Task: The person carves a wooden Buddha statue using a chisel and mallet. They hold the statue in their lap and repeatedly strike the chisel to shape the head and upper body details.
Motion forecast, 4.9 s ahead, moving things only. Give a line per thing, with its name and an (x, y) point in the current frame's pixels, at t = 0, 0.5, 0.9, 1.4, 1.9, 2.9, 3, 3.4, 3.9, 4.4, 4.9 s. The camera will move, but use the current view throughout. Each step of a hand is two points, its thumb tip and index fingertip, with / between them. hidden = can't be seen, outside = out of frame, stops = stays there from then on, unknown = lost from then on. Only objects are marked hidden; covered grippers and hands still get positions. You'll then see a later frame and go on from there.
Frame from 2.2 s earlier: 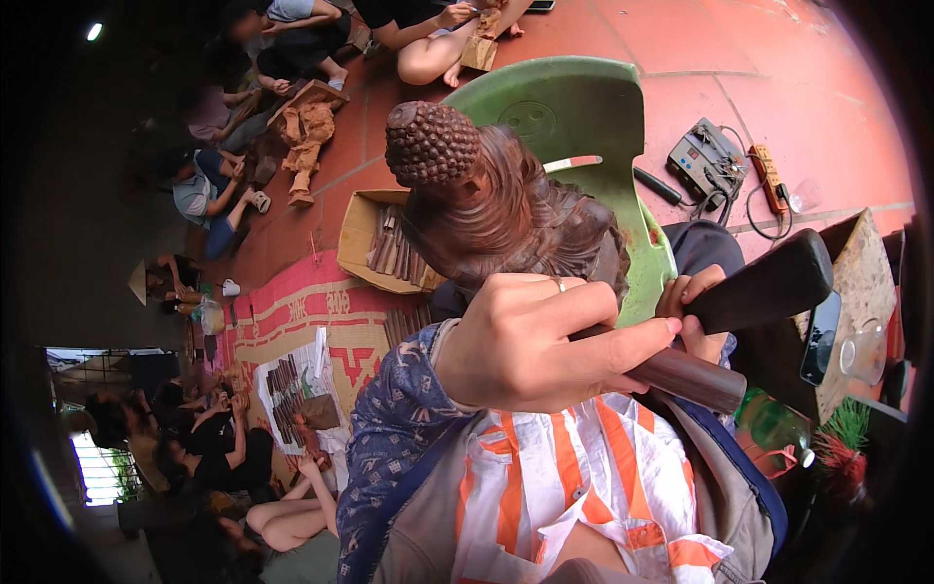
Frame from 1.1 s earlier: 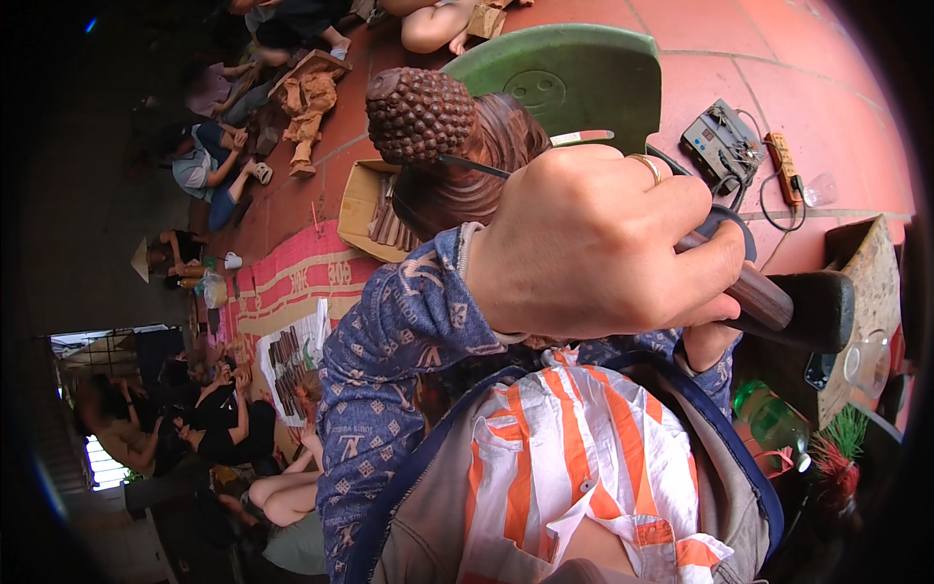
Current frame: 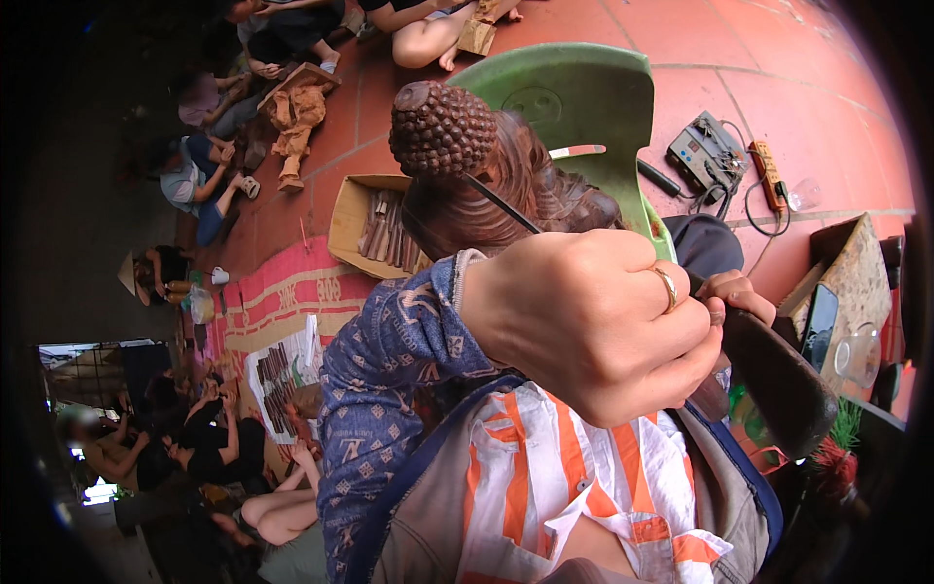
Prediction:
dark wooden Buddha statue: (489, 190) (489, 190) (489, 190) (489, 190) (489, 190) (489, 190) (489, 190) (489, 190) (489, 190) (511, 244) (503, 245)
wooden-handled chisel: (613, 285) (619, 318) (619, 339) (604, 358) (598, 356) (596, 309) (597, 306) (631, 330) (632, 342) (703, 292) (609, 283)
dark wooden mallet: (762, 365) (756, 372) (748, 389) (739, 404) (713, 419) hidden hidden hidden (639, 322) stops
left hand: (665, 348)/(676, 313) (645, 378)/(672, 318) (637, 410)/(671, 338) (625, 431)/(651, 358) (608, 430)/(636, 359) (602, 345)/(604, 303) (602, 338)/(599, 297) (612, 355)/(601, 324) (548, 323)/(531, 304) (527, 141)/(396, 30) (516, 240)/(425, 48)
right hand: (708, 296)/(737, 294) (702, 305)/(730, 300) (703, 320)/(737, 319) (703, 349)/(739, 346) (695, 342)/(737, 352) (652, 263)/(660, 242) (657, 263)/(664, 237) (685, 374)/(666, 281) (637, 374)/(633, 302) (717, 368)/(688, 299) (601, 337)/(582, 286)

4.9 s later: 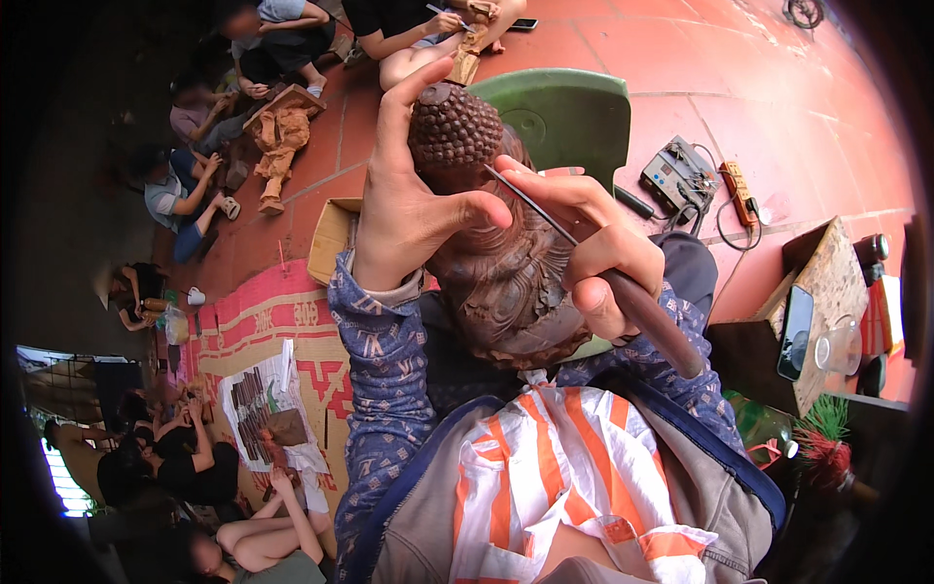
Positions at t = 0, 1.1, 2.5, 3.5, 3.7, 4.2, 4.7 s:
dark wooden Buddha statue: (493, 248) (499, 249) (499, 247) (511, 243) (504, 245) (493, 230) (497, 204)
wooden-handled chisel: (598, 266) (615, 264) (611, 262) (693, 225) (686, 236) (621, 269) (562, 272)
left hand: (511, 232)/(431, 63) (524, 211)/(442, 83) (531, 201)/(444, 84) (540, 202)/(438, 83) (533, 202)/(431, 87) (525, 221)/(424, 79) (510, 211)/(420, 78)
right hand: (596, 310)/(572, 276) (571, 294)/(589, 270) (565, 258)/(572, 267) (719, 230)/(654, 253) (682, 247)/(641, 249) (632, 338)/(577, 273) (533, 326)/(521, 269)

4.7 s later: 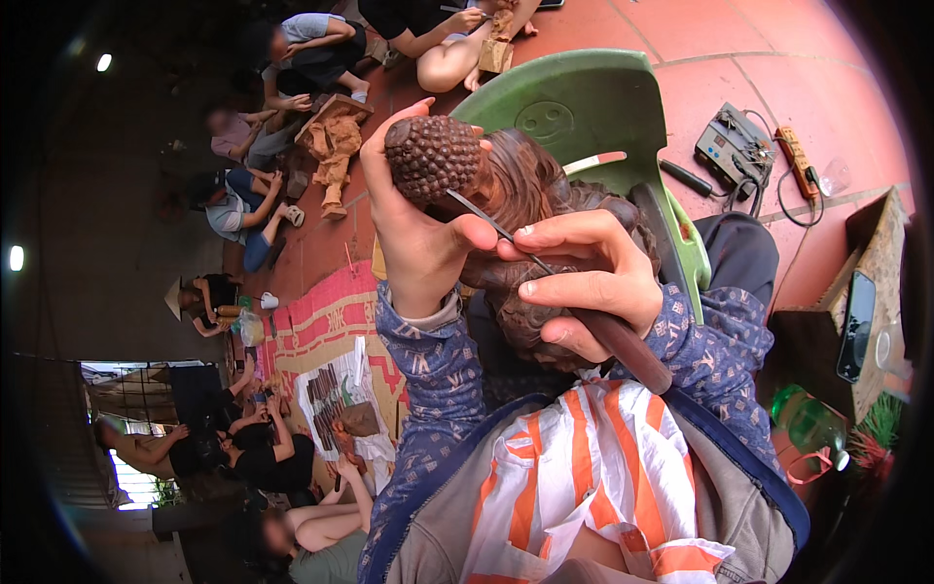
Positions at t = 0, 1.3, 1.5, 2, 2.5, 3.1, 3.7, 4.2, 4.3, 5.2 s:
dark wooden Buddha statue: (522, 212) (519, 243) (521, 242) (521, 245) (520, 247) (521, 238) (521, 238) (540, 239) stops
wooden-handled chisel: (569, 295) (559, 294) (562, 293) (560, 301) (568, 299) (643, 308) (628, 277) (631, 142) (627, 151) (655, 189)
left hand: (500, 244)/(412, 105) (505, 234)/(414, 110) (505, 213)/(413, 110) (516, 232)/(415, 109) (511, 259)/(416, 111) (522, 270)/(383, 185) (526, 281)/(509, 273) (511, 210)/(448, 158) (509, 211)/(449, 160) (511, 208)/(456, 159)
right hand: (540, 351)/(524, 295) (530, 326)/(527, 316) (529, 337)/(537, 313) (515, 337)/(540, 314) (529, 349)/(546, 310) (674, 377)/(587, 281) (545, 295)/(564, 281) (536, 171)/(585, 158) (540, 166)/(576, 154) (544, 189)/(571, 193)

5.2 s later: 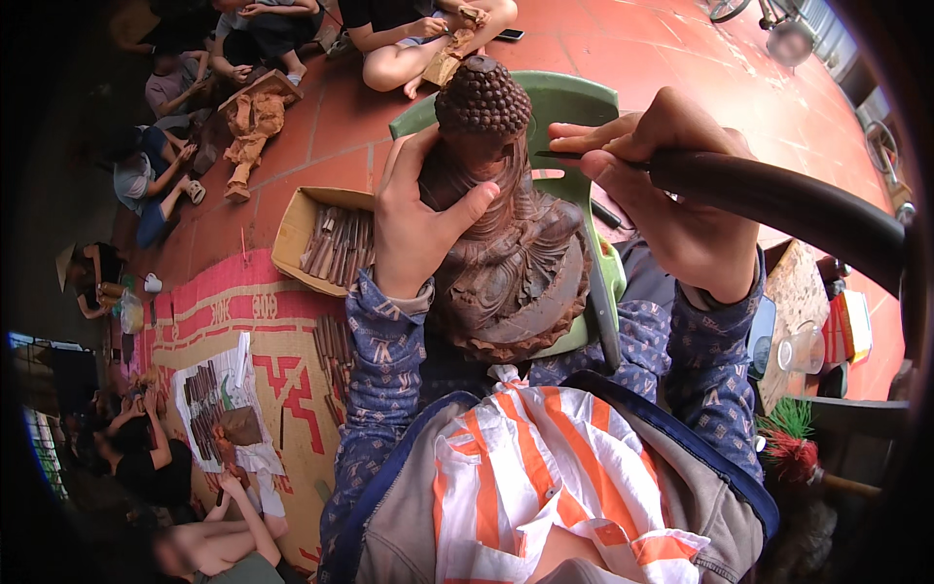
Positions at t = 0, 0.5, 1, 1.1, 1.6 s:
wooden-handled chisel: (686, 172) (643, 130) stops
right hand: (591, 157)/(621, 162) (600, 119)/(596, 122) stops

